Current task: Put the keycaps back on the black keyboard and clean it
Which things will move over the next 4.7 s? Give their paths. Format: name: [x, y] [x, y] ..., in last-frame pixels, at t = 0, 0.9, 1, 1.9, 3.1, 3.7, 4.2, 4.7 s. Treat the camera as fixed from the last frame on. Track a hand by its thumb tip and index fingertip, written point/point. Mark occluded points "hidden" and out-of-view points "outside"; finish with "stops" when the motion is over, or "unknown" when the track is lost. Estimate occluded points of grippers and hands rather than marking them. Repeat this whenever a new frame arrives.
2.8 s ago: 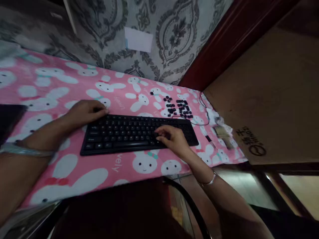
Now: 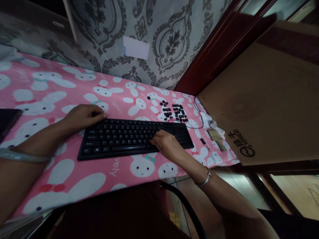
black keycap: [149, 98] [149, 96] [148, 96] [168, 125] [166, 132] stops
right hand: [154, 142]/[152, 148] [150, 100]/[146, 98] [149, 101]/[146, 96] [163, 128]/[162, 121] [161, 136]/[161, 131] [166, 132]/[162, 127] [164, 133]/[162, 126] [163, 133]/[161, 127]

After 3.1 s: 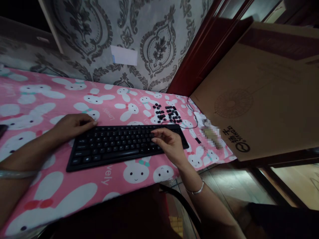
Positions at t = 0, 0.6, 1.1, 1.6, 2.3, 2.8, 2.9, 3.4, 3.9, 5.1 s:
black keycap: [153, 135] [154, 134] [153, 135] [153, 134] [153, 132] [153, 134] [152, 135] [153, 137] [152, 146] [148, 145]
right hand: [151, 139]/[151, 134] [155, 135]/[152, 130] [153, 137]/[151, 130] [153, 136]/[150, 131] [152, 136]/[150, 129] [151, 138]/[152, 132] [151, 139]/[151, 133] [152, 140]/[152, 135] [152, 148]/[150, 144] [146, 145]/[145, 147]

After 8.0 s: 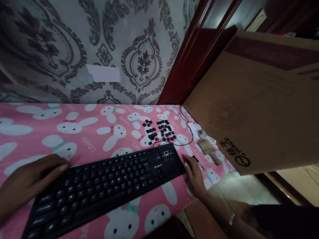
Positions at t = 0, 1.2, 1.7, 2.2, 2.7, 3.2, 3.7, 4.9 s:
right hand: [185, 164]/[182, 157] [155, 143]/[152, 145] [153, 142]/[150, 143] [158, 142]/[152, 134] [158, 142]/[151, 136] [156, 144]/[153, 142] [156, 144]/[151, 140] [157, 144]/[155, 141]

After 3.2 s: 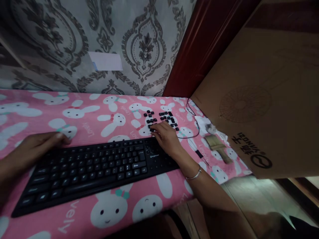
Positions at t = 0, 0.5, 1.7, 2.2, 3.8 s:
black keycap: [152, 129] [150, 130] [151, 131] [148, 141] [147, 142]
right hand: [152, 131]/[148, 130] [152, 132]/[146, 127] [152, 132]/[151, 128] [149, 141]/[147, 140] [150, 144]/[146, 147]

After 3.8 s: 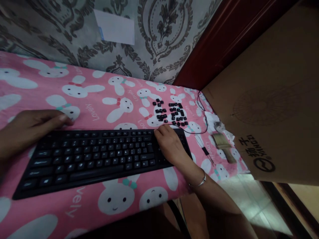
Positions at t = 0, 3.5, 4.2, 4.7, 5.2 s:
right hand: [159, 135]/[154, 138] [167, 129]/[164, 128] [163, 132]/[158, 132] [164, 135]/[158, 135] [163, 132]/[159, 133]

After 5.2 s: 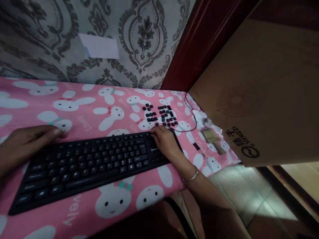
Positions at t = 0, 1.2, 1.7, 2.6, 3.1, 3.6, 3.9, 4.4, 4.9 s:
black keycap: [157, 124] [157, 124] [160, 123] [159, 124] [158, 130] [155, 132] stops
right hand: [154, 134]/[151, 136] [154, 139]/[149, 138] [162, 123]/[158, 123] [160, 125]/[159, 123] [159, 131]/[156, 131] [156, 133]/[152, 134] [156, 132]/[154, 137] [156, 133]/[153, 138] [158, 136]/[151, 132]

